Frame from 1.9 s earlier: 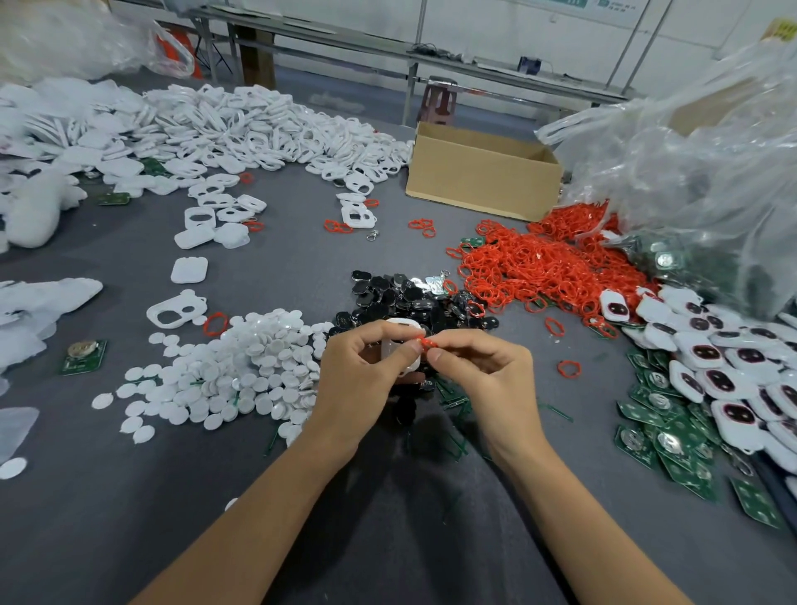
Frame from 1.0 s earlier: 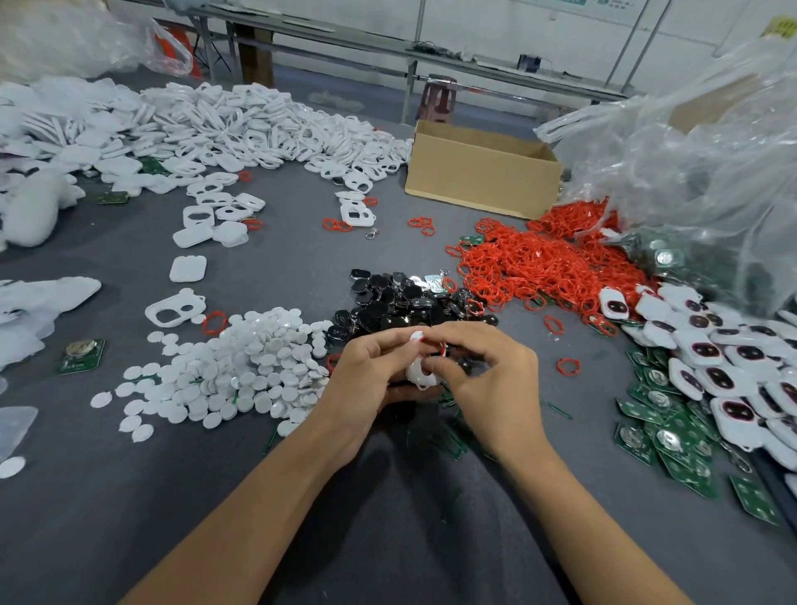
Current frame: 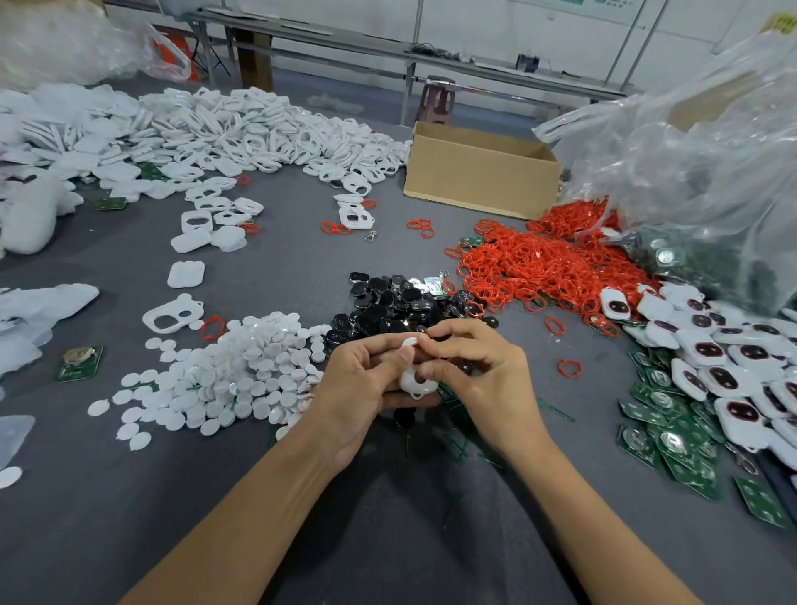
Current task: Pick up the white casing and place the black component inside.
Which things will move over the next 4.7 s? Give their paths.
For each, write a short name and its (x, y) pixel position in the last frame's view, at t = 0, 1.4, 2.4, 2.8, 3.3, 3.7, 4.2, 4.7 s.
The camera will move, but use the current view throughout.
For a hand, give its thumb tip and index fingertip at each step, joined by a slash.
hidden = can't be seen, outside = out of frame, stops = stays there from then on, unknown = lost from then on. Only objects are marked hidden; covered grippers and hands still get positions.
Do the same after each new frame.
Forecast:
white casing with cutouts: (416, 371) (403, 350) (391, 341) (392, 340) (406, 340) stops
black oval component: hidden hidden hidden (443, 299) (417, 327) (412, 330) (408, 339) (413, 332)
left hand: (411, 350)/(428, 343) (398, 338)/(415, 323) (380, 326)/(396, 312) (384, 329)/(394, 314) (399, 325)/(400, 321) (399, 327)/(402, 321) (398, 333)/(400, 321) (405, 331)/(401, 320)
right hand: (417, 367)/(416, 344) (444, 338)/(429, 321) (412, 312)/(424, 312) (442, 304)/(441, 301) (430, 323)/(428, 301) (415, 334)/(411, 320) (425, 333)/(413, 326) (421, 334)/(410, 327)

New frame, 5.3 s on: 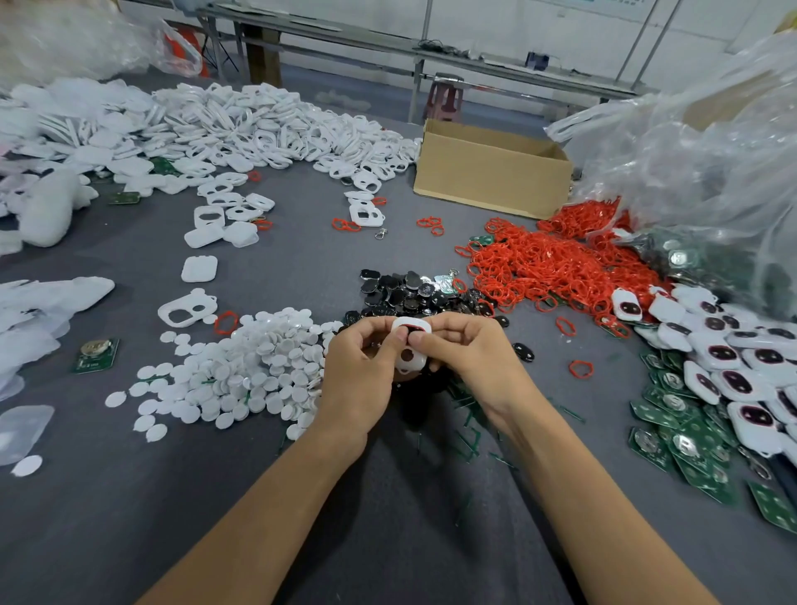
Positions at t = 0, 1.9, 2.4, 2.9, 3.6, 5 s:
black oval component: (411, 333) hidden hidden (398, 340) (400, 340) (404, 347)
small white round button: hidden hidden (140, 308) (335, 270) (416, 346) (424, 354)
right hand: (407, 341)/(406, 332) (210, 313)/(179, 323) (177, 320)/(169, 328) (337, 270)/(331, 268) (429, 349)/(418, 344) (423, 352)/(434, 335)

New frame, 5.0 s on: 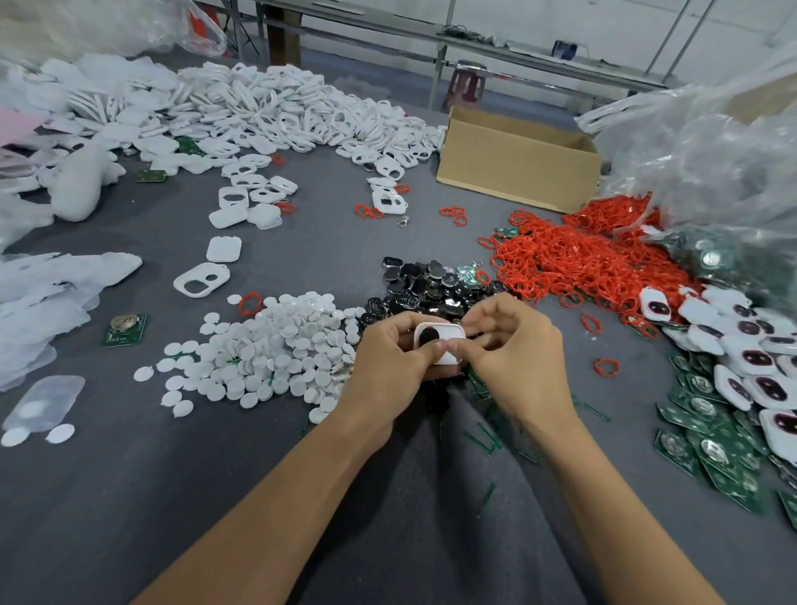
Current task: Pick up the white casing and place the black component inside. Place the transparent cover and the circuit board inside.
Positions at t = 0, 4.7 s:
transparent cover: (45, 403) (412, 273)
right hand: (447, 342)/(460, 326) (402, 272)/(400, 247)

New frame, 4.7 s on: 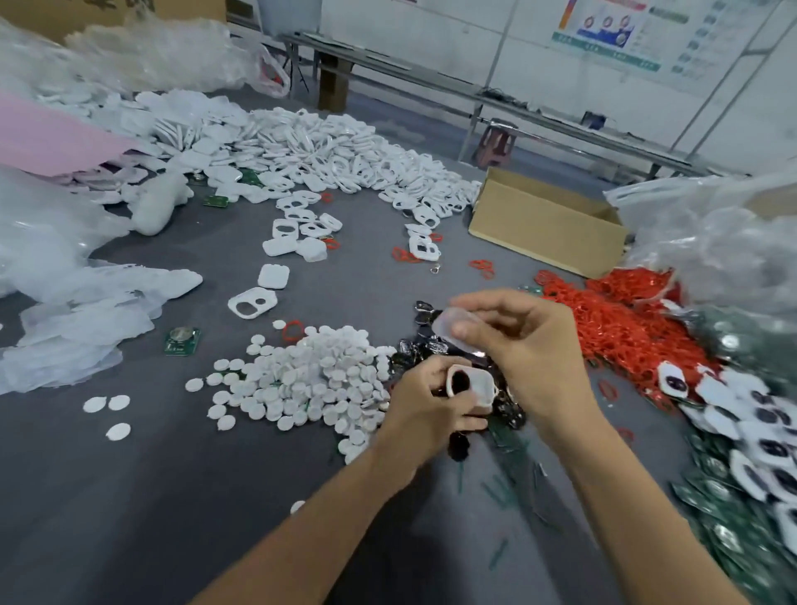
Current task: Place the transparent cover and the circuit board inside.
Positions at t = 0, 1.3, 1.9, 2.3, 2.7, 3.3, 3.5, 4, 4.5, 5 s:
transparent cover: (460, 329) (493, 378) (515, 366) (481, 377) (475, 384) stops
green circuit board: hidden hidden hidden hidden hidden hidden hidden hidden (711, 482) (664, 423)
left hand: (483, 393)/(483, 371) (481, 400)/(480, 366) (481, 403)/(480, 369) (495, 418)/(486, 372) (491, 416)/(483, 370) (483, 404)/(480, 370) (483, 402)/(478, 367) (461, 377)/(475, 368) (464, 377)/(476, 366) (465, 386)/(478, 367)
right hand: (448, 326)/(451, 305) (498, 394)/(524, 389) (527, 360)/(528, 355) (475, 353)/(472, 346) (466, 366)/(464, 359) (486, 380)/(460, 353) (498, 389)/(462, 366) (716, 478)/(677, 430) (697, 489)/(706, 480) (655, 446)/(659, 418)

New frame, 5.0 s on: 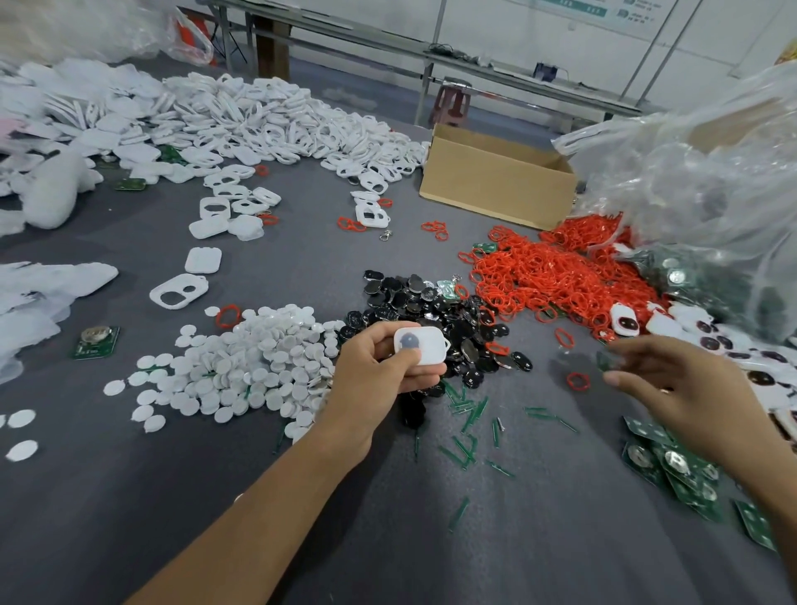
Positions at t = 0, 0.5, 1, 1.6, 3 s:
green circuit board: (610, 362) (428, 346) (421, 348) stops
right hand: (603, 385)/(605, 357) (429, 359)/(415, 328) (420, 357)/(407, 325) (429, 348)/(431, 337) (426, 354)/(426, 342)

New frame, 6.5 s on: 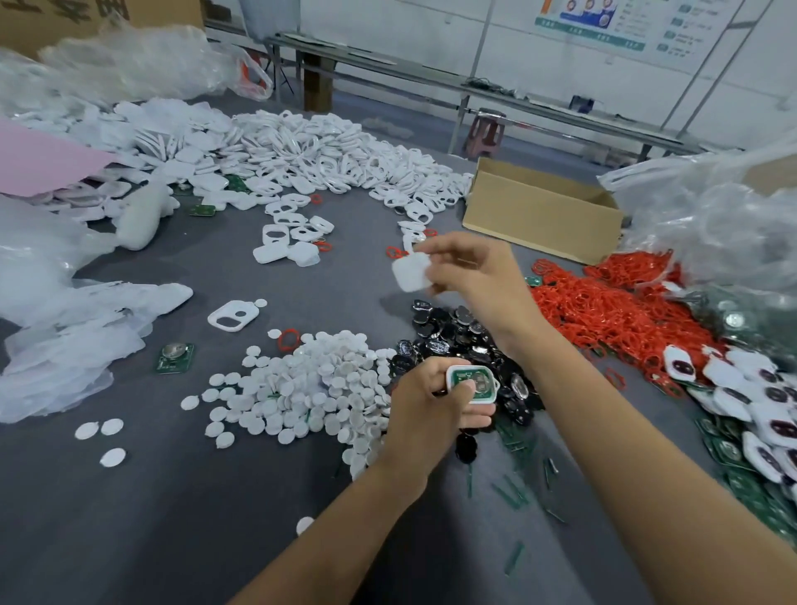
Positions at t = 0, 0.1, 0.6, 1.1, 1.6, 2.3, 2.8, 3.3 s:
white square back cover: (413, 272) (462, 294) (486, 377) (478, 380) (478, 382) (483, 386) (485, 380) (504, 464)
left hand: (465, 381)/(473, 367) (466, 383)/(472, 369) (486, 395)/(481, 363) (476, 386)/(481, 363) (468, 368)/(487, 364) (471, 371)/(492, 368) (454, 362)/(484, 364) (448, 366)/(479, 364)
right hand: (428, 277)/(414, 256) (480, 296)/(469, 274) (503, 375)/(498, 359) (498, 375)/(492, 359) (490, 384)/(495, 358) (494, 378)/(491, 372) (477, 403)/(496, 364) (509, 434)/(512, 404)

